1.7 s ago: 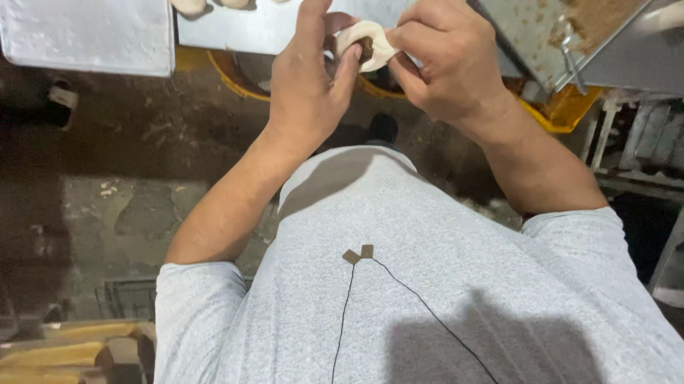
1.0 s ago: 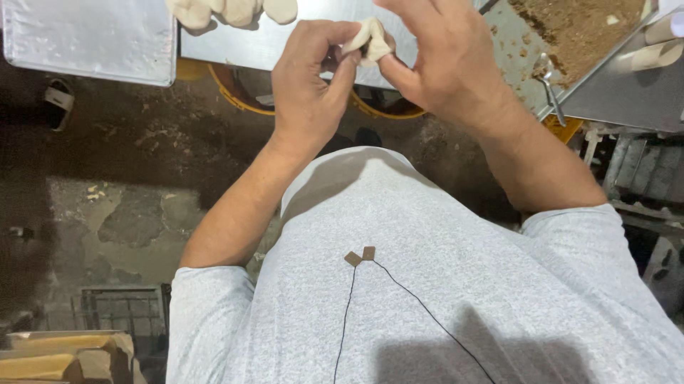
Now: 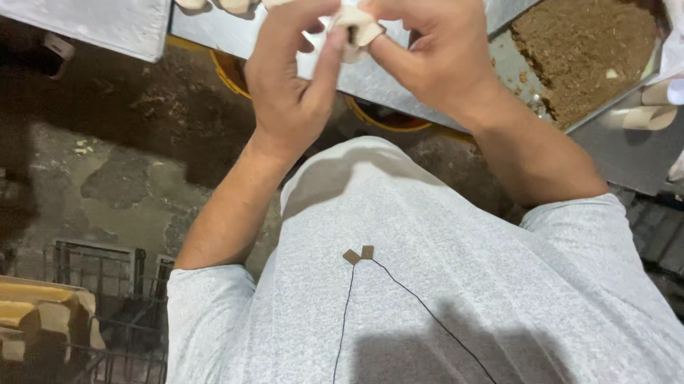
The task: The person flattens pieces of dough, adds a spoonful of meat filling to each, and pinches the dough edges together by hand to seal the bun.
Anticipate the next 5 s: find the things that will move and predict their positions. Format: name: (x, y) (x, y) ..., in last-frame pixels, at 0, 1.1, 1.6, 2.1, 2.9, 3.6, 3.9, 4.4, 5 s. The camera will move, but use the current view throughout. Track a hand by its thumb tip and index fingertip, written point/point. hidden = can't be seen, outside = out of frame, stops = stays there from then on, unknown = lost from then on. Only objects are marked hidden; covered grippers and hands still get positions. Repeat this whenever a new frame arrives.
white filled dough bun: (356, 30) (246, 88) (255, 110) (275, 74) (253, 53) (228, 66) (243, 75) (246, 51) (251, 60)
left hand: (336, 42)/(330, 16) (218, 51)/(235, 62) (233, 100)/(242, 75) (262, 91)/(257, 44) (272, 76)/(248, 29) (246, 90)/(219, 33) (257, 120)/(222, 46) (241, 87)/(218, 22) (265, 43)/(237, 37)
right hand: (374, 42)/(367, 28) (262, 90)/(254, 84) (278, 108)/(276, 96) (305, 77)/(299, 68) (276, 49)/(275, 29) (262, 64)/(254, 43) (275, 77)/(270, 59) (283, 58)/(283, 41) (263, 50)/(254, 25)

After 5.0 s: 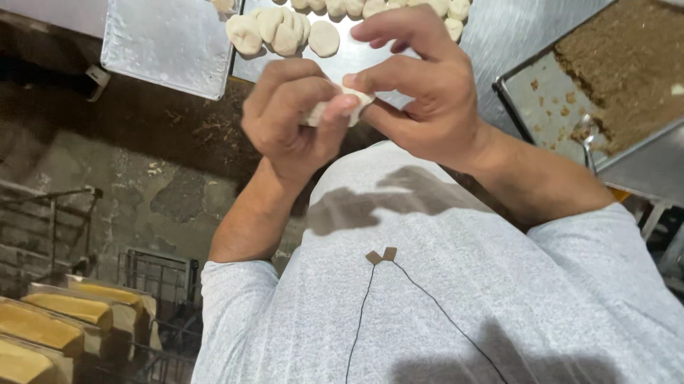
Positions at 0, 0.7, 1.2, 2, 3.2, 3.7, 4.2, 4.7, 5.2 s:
white filled dough bun: (340, 106) (337, 96) (354, 102) (504, 198) (381, 86) (352, 110) (298, 129) (261, 135) (212, 112)
white paper liner: hidden hidden hidden hidden (369, 86) (335, 105) (286, 120) (243, 117) (203, 114)
left hand: (356, 91)/(330, 86) (359, 137)/(319, 81) (356, 111)/(349, 78) (448, 26)/(446, 22) (285, 126)/(279, 117) (307, 93)/(328, 80) (268, 106)/(287, 97) (244, 109)/(263, 105) (174, 96)/(196, 88)
right hand: (349, 95)/(347, 76) (356, 94)/(352, 74) (380, 101)/(375, 80) (514, 201)/(519, 193) (388, 84)/(392, 73) (359, 115)/(364, 101) (297, 130)/(301, 111) (255, 139)/(248, 126) (193, 121)/(187, 94)

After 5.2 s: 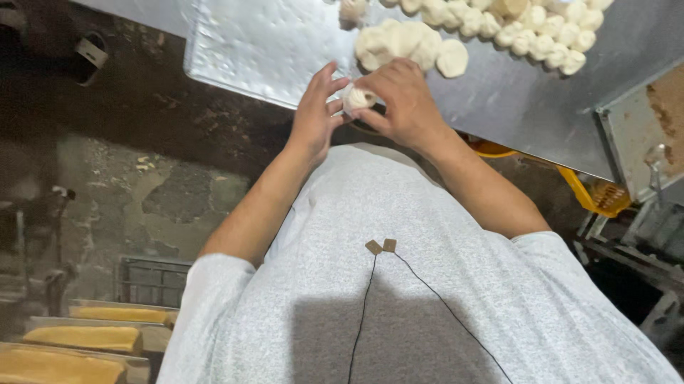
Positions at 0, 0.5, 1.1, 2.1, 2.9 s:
white filled dough bun: (360, 99) outside outside (528, 42) (528, 42)
white filled dough bun: (452, 58) (452, 58) (452, 58) (457, 73) (599, 208)
white paper liner: (351, 101) (325, 9) hidden hidden hidden
left hand: (323, 77)/(336, 69) (238, 92)/(237, 77) outside (355, 172)/(347, 158) (597, 213)/(605, 198)
right hand: (356, 112)/(360, 79) (350, 22)/outside (434, 212)/(443, 212) (459, 80)/(462, 73) (602, 215)/(614, 202)

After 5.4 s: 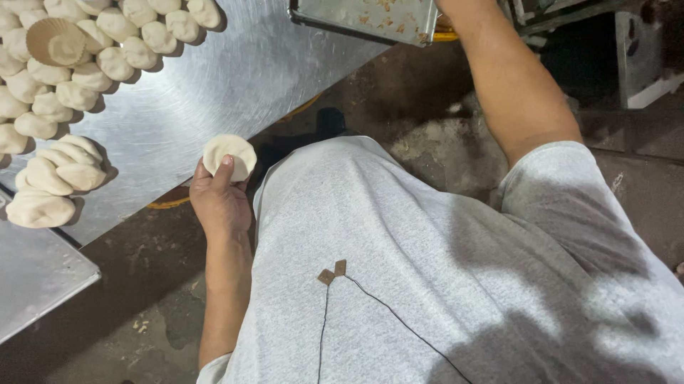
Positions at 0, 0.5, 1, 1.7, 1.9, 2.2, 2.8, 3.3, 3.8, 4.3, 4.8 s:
white filled dough bun: (229, 158) (219, 166) (246, 143) (386, 44) (394, 46) (397, 57) (475, 97) (388, 160) (265, 239) (234, 268) (216, 257)
metal spoon: hidden hidden hidden (510, 43) (532, 49) (584, 41) (347, 254) stops
left hand: (229, 157)/(223, 143) (216, 166)/(210, 152) (236, 143)/(239, 130) (398, 34)/(389, 20) (417, 39)/(395, 24) (411, 47)/(397, 33) (477, 105)/(466, 65) (389, 162)/(369, 117) (268, 236)/(256, 205) (238, 273)/(216, 255) (229, 254)/(153, 266)

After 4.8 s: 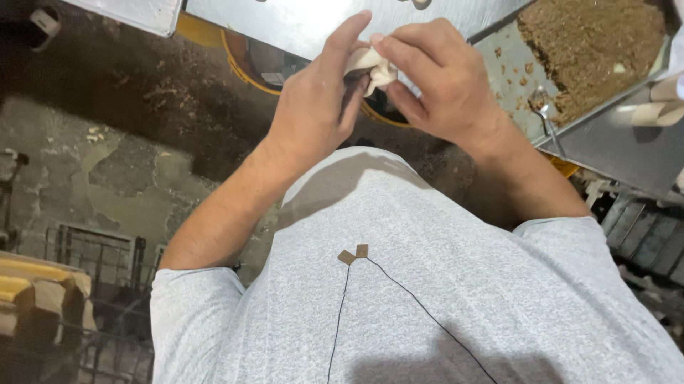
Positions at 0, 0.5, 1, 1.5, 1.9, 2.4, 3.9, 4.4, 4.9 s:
white filled dough bun: (371, 67) (368, 44) (353, 29) (365, 23) (358, 23) (349, 39) (330, 71) (326, 79) (319, 84)
left hand: (363, 81)/(355, 21) (349, 60)/outside (341, 42)/outside (348, 34)/outside (346, 34)/outside (338, 43)/(323, 0) (315, 56)/(311, 55) (317, 44)/(314, 56) (325, 72)/(314, 58)
right hand: (395, 79)/(388, 49) (388, 53)/(383, 35) (380, 39)/(373, 16) (395, 33)/(387, 15) (384, 36)/(376, 15) (368, 49)/(365, 32) (338, 74)/(338, 64) (341, 79)/(339, 67) (342, 81)/(344, 67)

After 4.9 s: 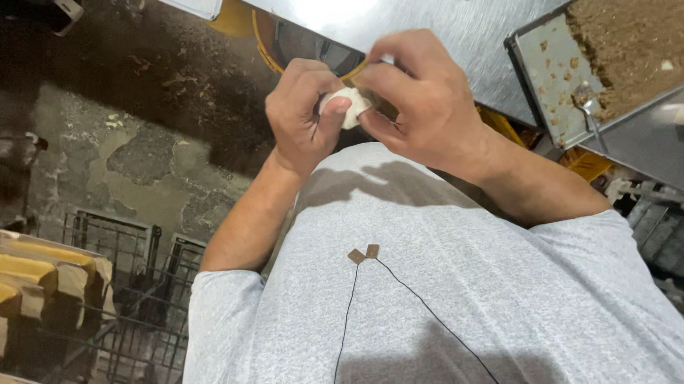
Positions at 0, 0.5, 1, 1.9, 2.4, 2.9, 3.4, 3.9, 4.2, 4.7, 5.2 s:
white filled dough bun: (345, 108) (356, 108) (369, 122) (347, 123) (352, 130) (367, 130) (371, 133) (480, 142) (516, 199) (516, 181) (465, 79)
white paper liner: hidden hidden hidden hidden hidden hidden hidden hidden hidden outside (404, 46)
left hand: (352, 97)/(339, 82) (380, 119)/(356, 82) (385, 145)/(365, 98) (377, 132)/(345, 102) (383, 166)/(348, 102) (405, 185)/(359, 107) (400, 160)/(366, 114) (441, 54)/(441, 41) outside (424, 4)/outside (389, 61)/(383, 41)
right hand: (368, 106)/(371, 93) (383, 111)/(389, 98) (401, 127)/(404, 119) (377, 115)/(369, 105) (369, 128)/(368, 109) (372, 134)/(378, 119) (381, 128)/(389, 112) (491, 153)/(495, 139) (524, 204)/(529, 196) (527, 188)/(530, 181) (478, 85)/(481, 72)

